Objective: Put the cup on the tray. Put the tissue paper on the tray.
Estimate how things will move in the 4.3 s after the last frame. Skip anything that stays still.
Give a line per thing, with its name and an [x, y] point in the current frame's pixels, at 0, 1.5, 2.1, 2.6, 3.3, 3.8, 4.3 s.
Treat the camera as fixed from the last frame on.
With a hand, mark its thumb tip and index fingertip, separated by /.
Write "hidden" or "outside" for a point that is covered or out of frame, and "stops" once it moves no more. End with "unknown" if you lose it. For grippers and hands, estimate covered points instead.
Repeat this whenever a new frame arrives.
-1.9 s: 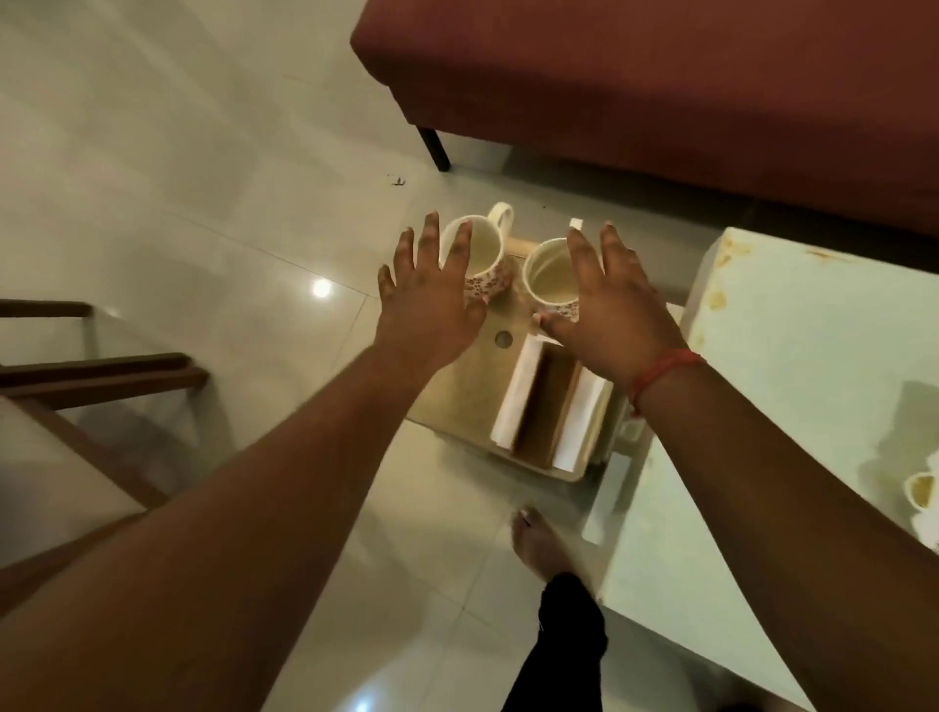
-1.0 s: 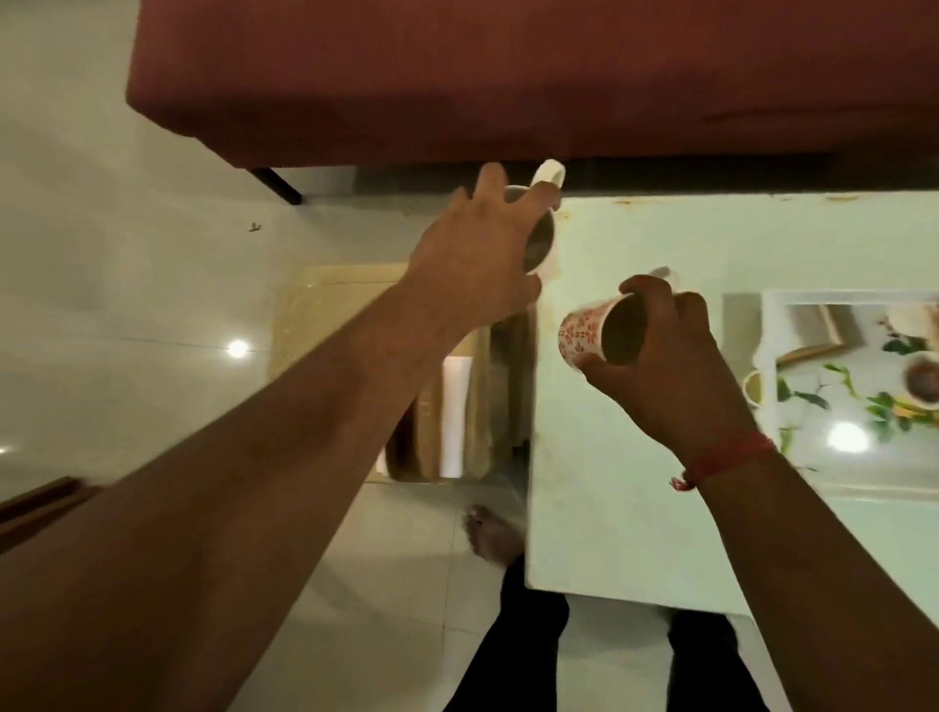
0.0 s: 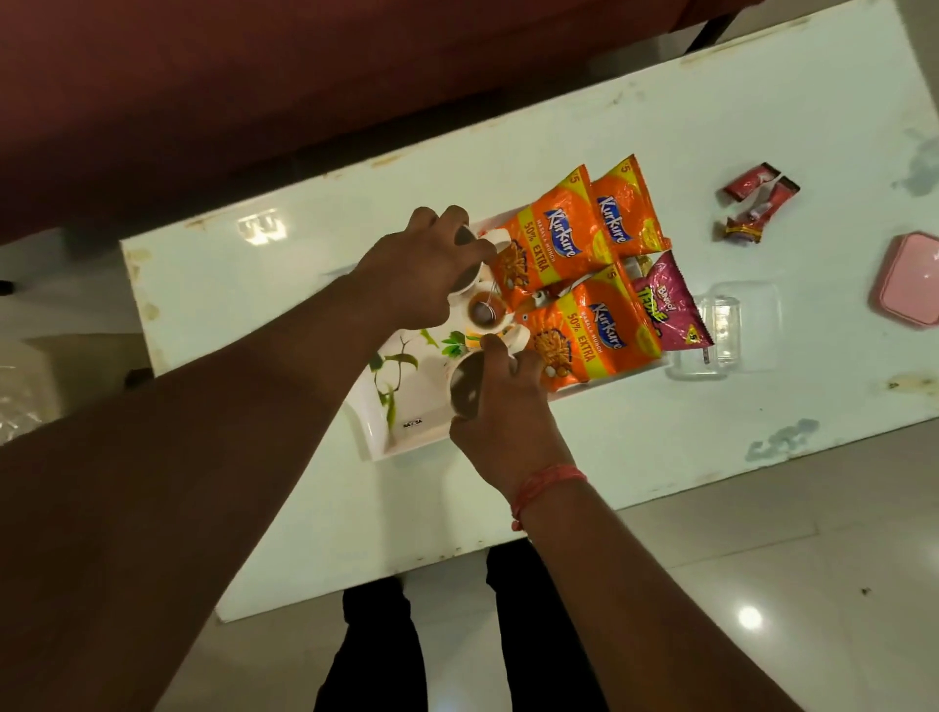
white mug with red flowers: [475, 382] [481, 365] stops
brown wooden napkin holder: [9, 522] [9, 522] [9, 522] [22, 518] [243, 418] [386, 336] [376, 326]
left hand: [433, 301]/[482, 247] [435, 357]/[435, 337] [74, 448]/[92, 418] outside [141, 445]/[159, 423] [335, 340]/[369, 328] [266, 356]/[280, 340]
right hand: [456, 423]/[484, 338] [448, 397]/[520, 321] [138, 484]/[176, 422] outside [191, 467]/[208, 421] [342, 367]/[377, 332] [322, 386]/[340, 306]

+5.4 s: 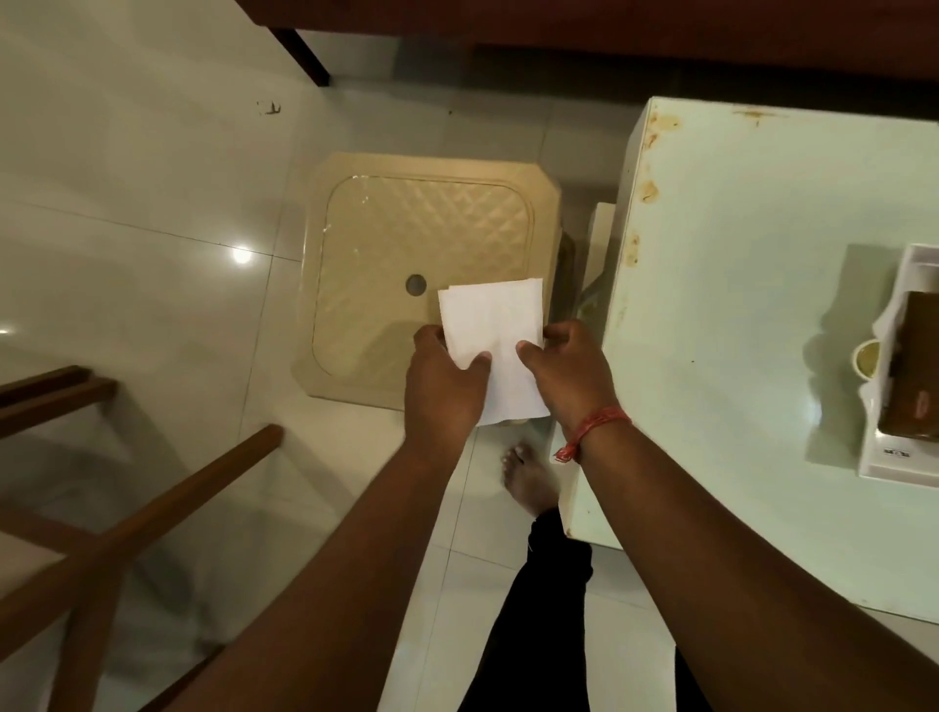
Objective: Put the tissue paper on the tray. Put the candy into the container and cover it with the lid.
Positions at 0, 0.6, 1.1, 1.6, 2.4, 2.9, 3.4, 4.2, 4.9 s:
brown wooden napkin holder: [913, 364] [913, 364] [913, 364] [913, 364] [913, 364] [913, 364] [916, 361] outside outside
white tissue paper: [494, 346] [710, 383] outside outside outside outside outside outside outside
left hand: [485, 350]/[457, 336] [700, 380]/[706, 401] outside outside outside outside outside outside outside
right hand: [522, 339]/[540, 334] [742, 402]/[741, 388] outside outside outside outside/[921, 432] outside outside outside

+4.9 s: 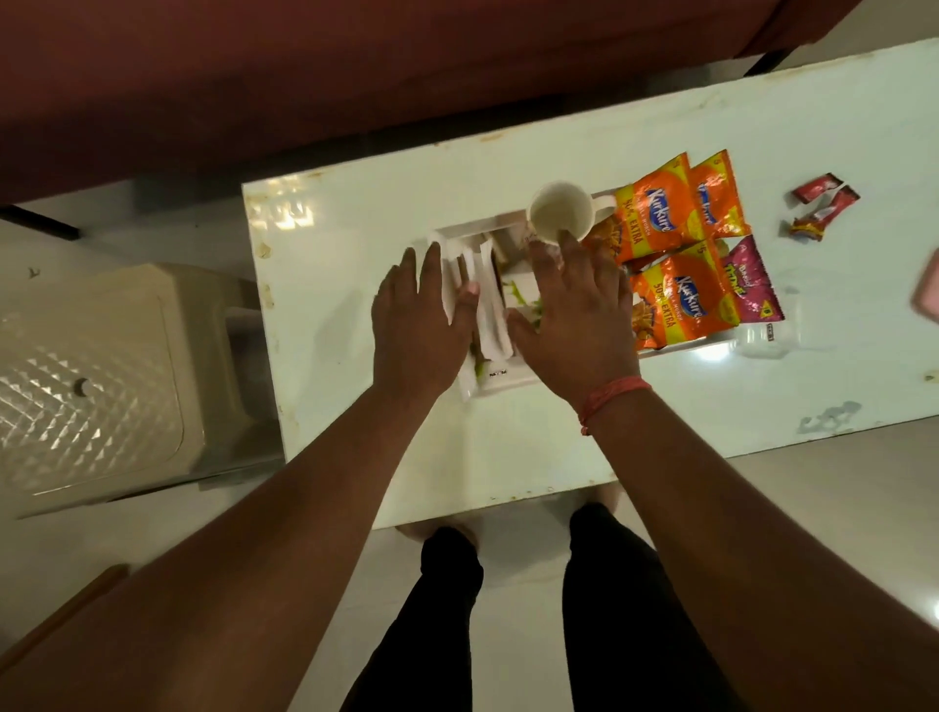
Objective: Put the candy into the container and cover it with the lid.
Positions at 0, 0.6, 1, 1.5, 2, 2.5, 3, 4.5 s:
red wrapped candy: [816, 188] [816, 188] [816, 188] [816, 188] [816, 188] [816, 188] [812, 191] [839, 326]
red wrapped candy: [835, 206] [835, 206] [835, 206] [835, 206] [849, 222] [828, 288] [820, 298] [820, 298]
gold and brown wrapped candy: [805, 230] [805, 230] [805, 230] [805, 230] [834, 216] [835, 304] stops
pink container lid: [929, 288] [929, 288] [929, 288] [929, 288] [929, 288] [929, 288] [929, 288] [894, 269]
left hand: [470, 288]/[433, 251] [721, 281]/[674, 222] [798, 276]/[762, 216] [812, 237]/[813, 201] [817, 225]/[804, 201] [804, 320]/[789, 292] [792, 251]/[793, 213] [816, 258]/[812, 225]
right hand: [516, 308]/[541, 246] [707, 292]/[735, 215] [805, 262]/[829, 204] [864, 228]/[852, 188] [875, 220]/[868, 216] [838, 290]/[832, 275] [831, 213]/[824, 171] [909, 287]/[928, 240]

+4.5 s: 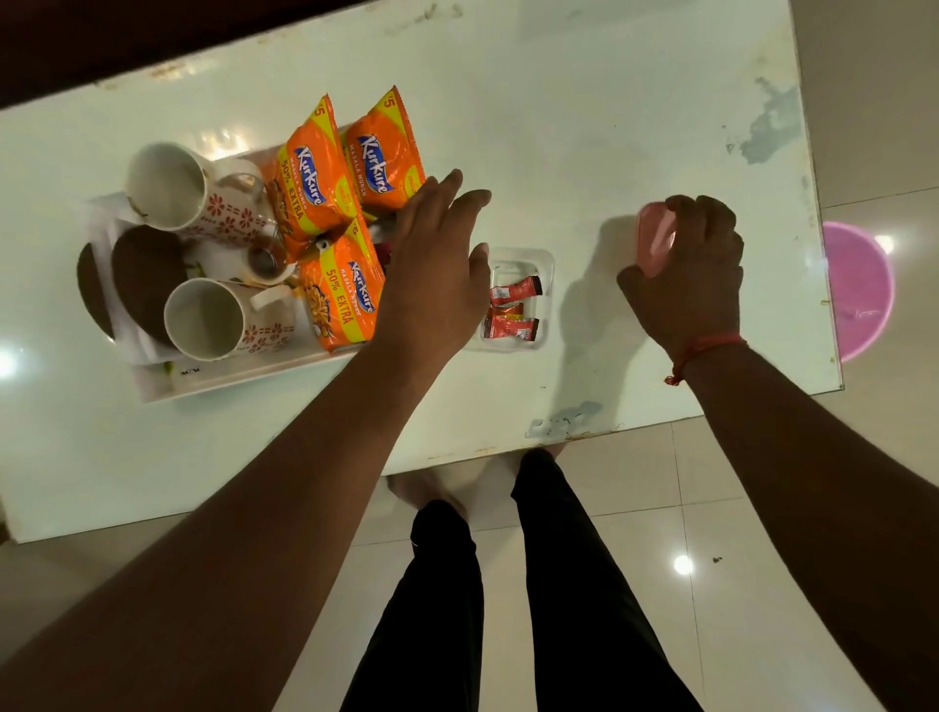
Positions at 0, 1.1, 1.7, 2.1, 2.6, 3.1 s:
pink container lid: [657, 239] [519, 292] [518, 290] [519, 294] [526, 277] [522, 214]
left hand: [477, 242]/[479, 196] [515, 329]/[489, 287] [517, 330]/[485, 280] [503, 329]/[482, 279] [501, 314]/[484, 267] [506, 272]/[466, 211]
right hand: [633, 272]/[668, 207] [554, 310]/[560, 268] [539, 309]/[564, 248] [546, 311]/[564, 246] [557, 281]/[570, 215] [560, 221]/[565, 156]

